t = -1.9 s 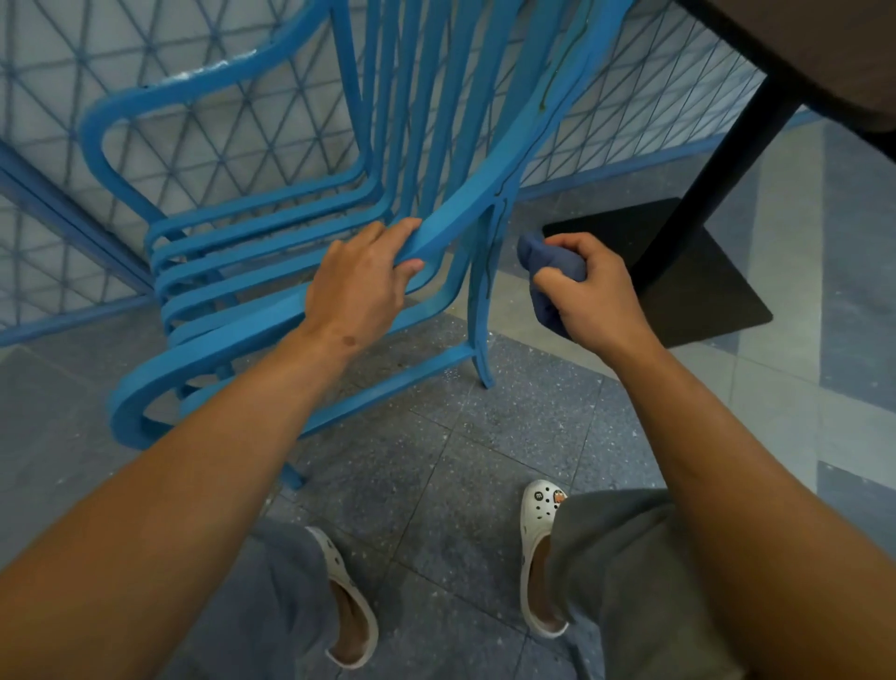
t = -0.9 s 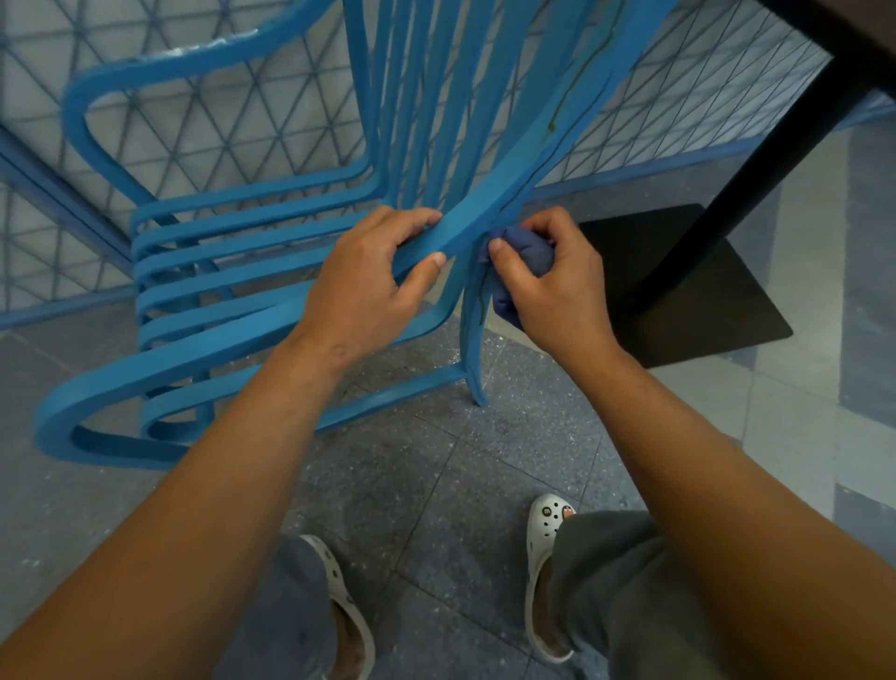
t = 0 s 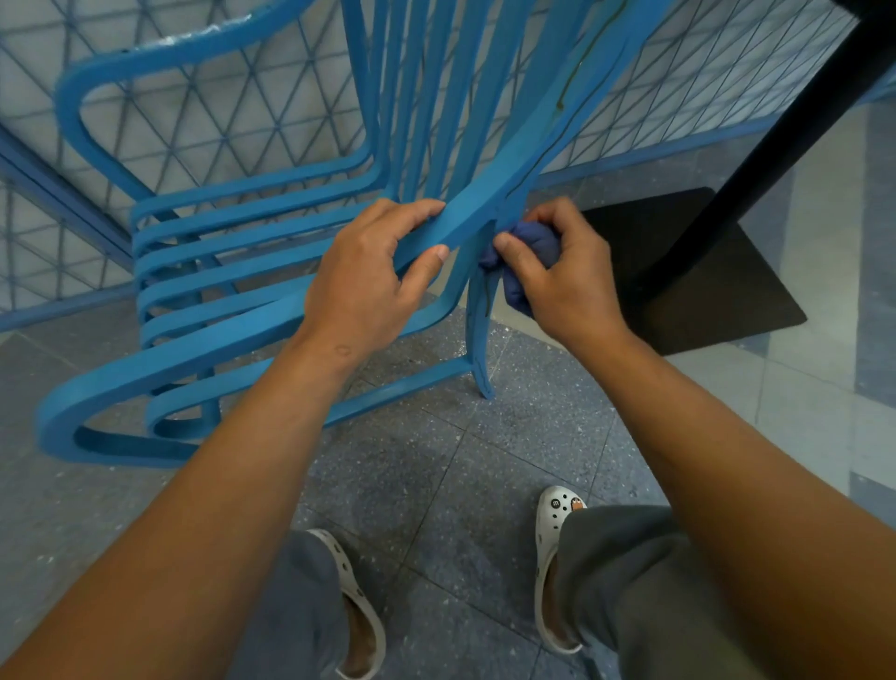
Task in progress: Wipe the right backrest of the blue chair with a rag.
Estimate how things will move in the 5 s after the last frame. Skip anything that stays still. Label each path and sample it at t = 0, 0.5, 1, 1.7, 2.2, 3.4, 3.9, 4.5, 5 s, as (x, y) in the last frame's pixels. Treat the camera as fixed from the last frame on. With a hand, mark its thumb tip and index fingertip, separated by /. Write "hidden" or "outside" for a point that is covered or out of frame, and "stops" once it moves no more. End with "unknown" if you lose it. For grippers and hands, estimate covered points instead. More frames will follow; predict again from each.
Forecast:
dark blue rag: (522, 255) (515, 271) (510, 286) (507, 299) (498, 326) (519, 264) (518, 263) (550, 202) (522, 238)
left hand: (442, 245)/(436, 204) (441, 247)/(433, 202) (437, 255)/(430, 201) (432, 276)/(430, 201) (424, 266)/(429, 201) (424, 266)/(426, 204) (426, 266)/(427, 202) (431, 250)/(431, 203) (435, 249)/(435, 202)
right hand: (501, 237)/(520, 236) (490, 259)/(512, 254) (485, 278)/(505, 274) (481, 289)/(499, 286) (475, 319)/(493, 316) (496, 247)/(514, 243) (491, 242)/(513, 240) (538, 182)/(570, 165) (502, 218)/(513, 207)

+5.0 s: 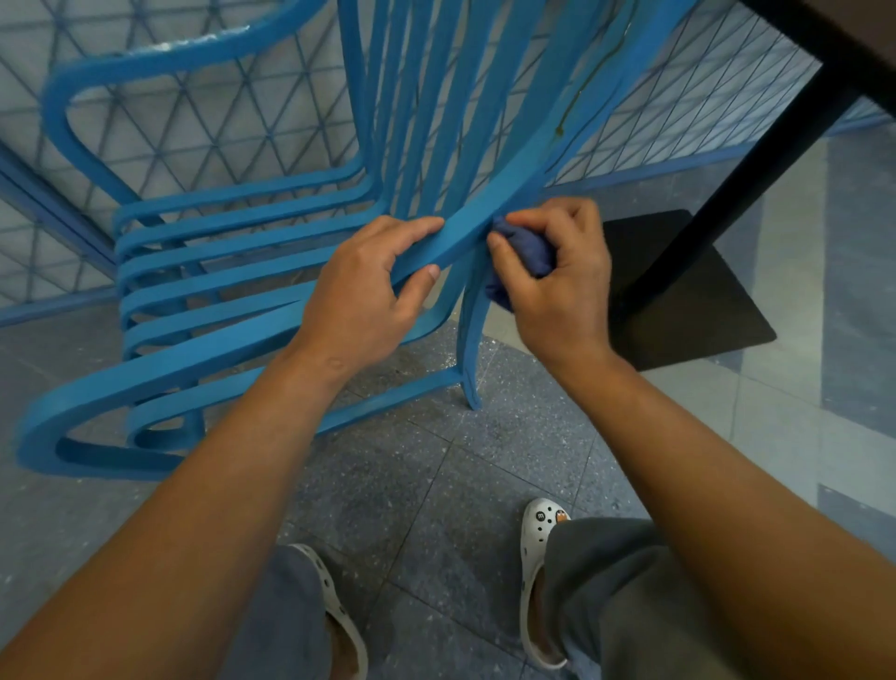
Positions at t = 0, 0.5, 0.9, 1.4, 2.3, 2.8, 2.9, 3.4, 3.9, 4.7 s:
dark blue rag: (518, 257) (515, 260) (525, 256) (543, 234) (588, 176) (572, 191) (549, 224) (529, 262) (503, 308) (474, 348)
left hand: (433, 265)/(434, 219) (434, 262)/(435, 217) (434, 263)/(433, 216) (437, 260)/(436, 215) (484, 215)/(491, 170) (488, 212)/(490, 176) (485, 215)/(488, 177) (471, 221)/(473, 187) (400, 270)/(402, 243) (487, 368)/(463, 314)
right hand: (499, 237)/(510, 226) (492, 241)/(502, 232) (509, 229)/(519, 223) (523, 205)/(533, 200) (574, 151)/(588, 134) (550, 184)/(565, 158) (528, 212)/(540, 184) (511, 247)/(514, 227) (489, 288)/(493, 281) (491, 344)/(472, 309)

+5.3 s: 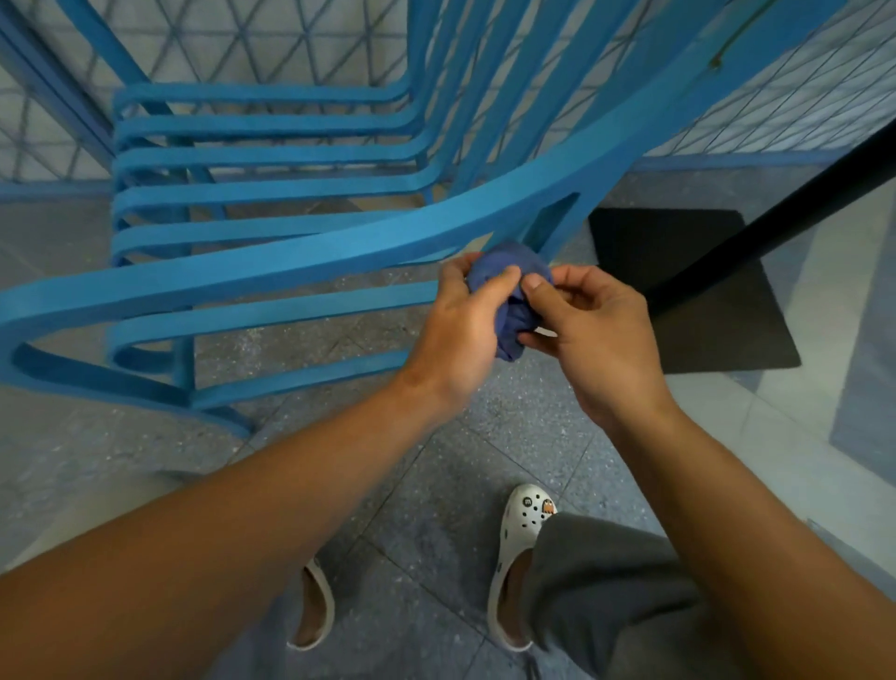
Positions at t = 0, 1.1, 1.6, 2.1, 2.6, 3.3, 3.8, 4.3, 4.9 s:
dark blue rag: (508, 292) (523, 269) (503, 279) (497, 277) (494, 280) (480, 313) (473, 321) (472, 342) (471, 341)
left hand: (520, 269)/(496, 270) (536, 279)/(517, 235) (516, 287)/(504, 244) (505, 288)/(504, 243) (504, 289)/(503, 245) (491, 321)/(491, 287) (478, 330)/(485, 301) (480, 346)/(479, 323) (470, 345)/(479, 349)
right hand: (531, 279)/(533, 280) (564, 241)/(547, 225) (566, 239)/(549, 236) (565, 244)/(548, 241) (564, 269)/(538, 244) (535, 316)/(522, 256) (525, 348)/(532, 266) (531, 349)/(536, 266) (525, 352)/(523, 285)

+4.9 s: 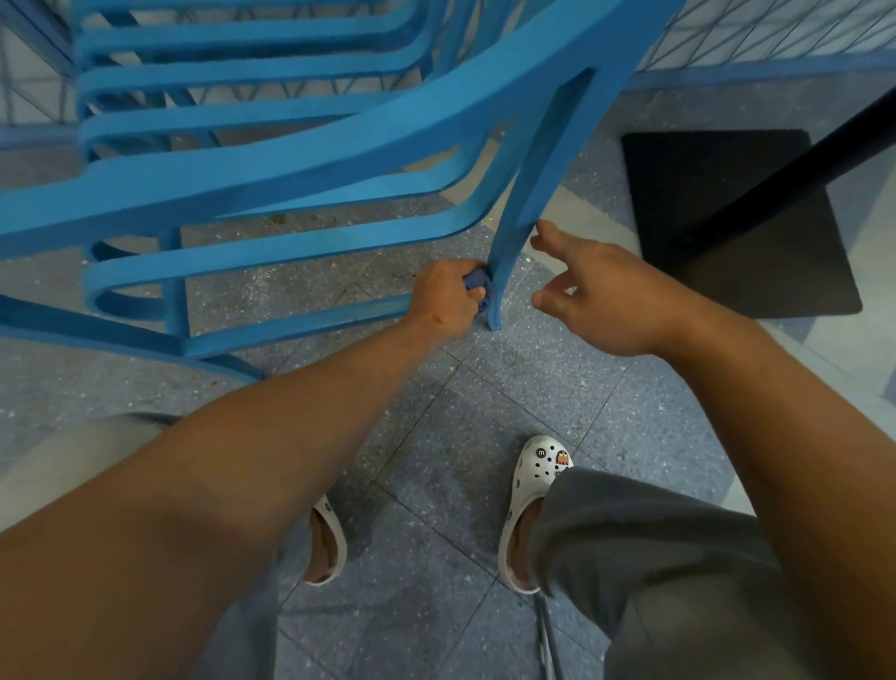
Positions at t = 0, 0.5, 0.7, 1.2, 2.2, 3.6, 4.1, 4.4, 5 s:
dark blue rag: (477, 283) (464, 338) (466, 349) (477, 328) (461, 297) (513, 272) (535, 199) (561, 174) (654, 5)
left hand: (476, 288)/(486, 293) (473, 336)/(465, 319) (466, 364)/(473, 342) (417, 294)/(441, 247) (342, 167)/(375, 116) (490, 114)/(510, 12) (480, 116)/(500, 21) (461, 106)/(484, 35) (443, 88)/(472, 43)
right hand: (532, 293)/(532, 213) (508, 312)/(481, 344) (478, 327)/(457, 343) (470, 319)/(489, 320) (468, 282)/(470, 306) (521, 251)/(527, 242) (568, 154)/(572, 156) (575, 140)/(596, 127) outside

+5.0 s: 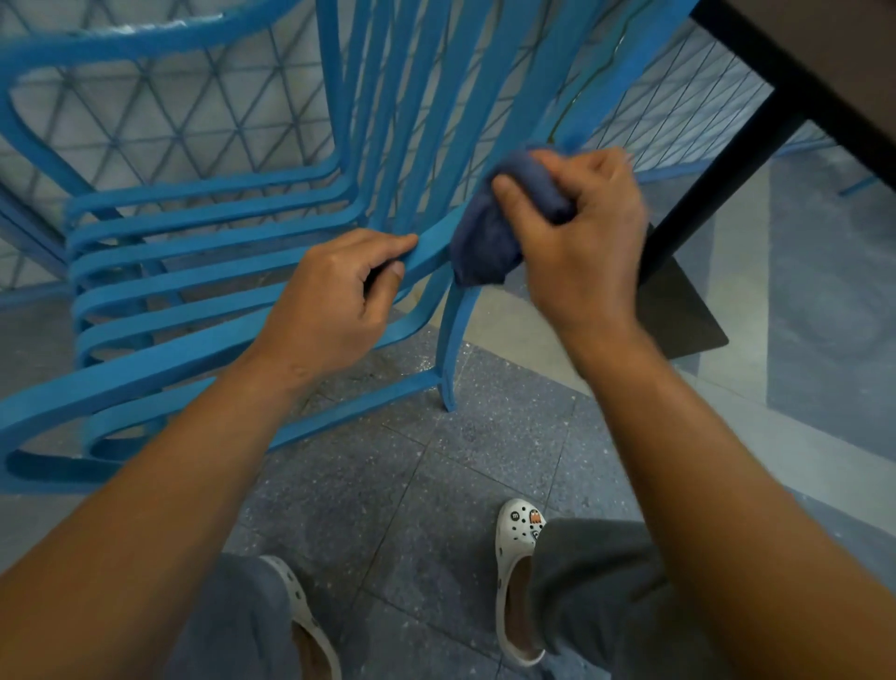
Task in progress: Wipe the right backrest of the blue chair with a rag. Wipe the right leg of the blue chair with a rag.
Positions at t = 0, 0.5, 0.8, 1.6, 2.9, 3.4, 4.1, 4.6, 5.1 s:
dark blue rag: (503, 220) (535, 182) (511, 213) (527, 188) (625, 25) (503, 217) (454, 361) (455, 368) (442, 383)
left hand: (395, 262)/(408, 235) (430, 246)/(441, 208) (438, 239)/(439, 201) (436, 240)/(438, 206) (439, 241)/(440, 209) (427, 254)/(423, 219) (451, 330)/(448, 322) (445, 316)/(451, 286) (379, 364)/(385, 330)
right hand: (507, 180)/(521, 158) (551, 122)/(553, 137) (514, 182)/(520, 173) (522, 139)/(527, 132) outside (506, 207)/(531, 170) (450, 364)/(460, 347) (449, 363)/(463, 350) (439, 367)/(464, 359)

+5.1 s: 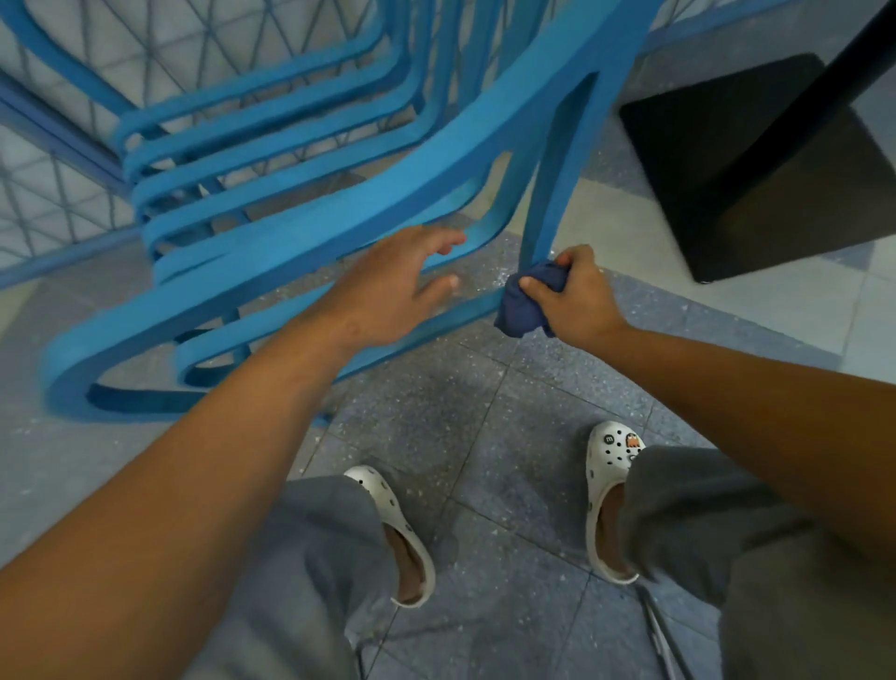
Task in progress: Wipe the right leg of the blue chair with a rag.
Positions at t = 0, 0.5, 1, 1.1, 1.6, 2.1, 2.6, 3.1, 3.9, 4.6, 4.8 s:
dark blue rag: (528, 299) (536, 347) (581, 341) (584, 340) (569, 305) (549, 289) (507, 325) (568, 350) (525, 328) stops
left hand: (452, 280)/(457, 237) (365, 356)/(377, 324) (425, 371)/(425, 336) (446, 369)/(445, 334) (523, 294)/(514, 254) (481, 282)/(506, 253) (473, 322)/(488, 290) (506, 326)/(507, 290) (505, 298)/(511, 279) (517, 295)/(510, 285) (525, 293)/(510, 285)
right hand: (525, 279)/(556, 267) (531, 349)/(540, 305) (584, 338)/(582, 334) (588, 333)/(591, 333) (562, 300)/(569, 287) (533, 284)/(542, 271) (498, 309)/(513, 305) (564, 341)/(574, 332) (530, 313)/(539, 316) stops

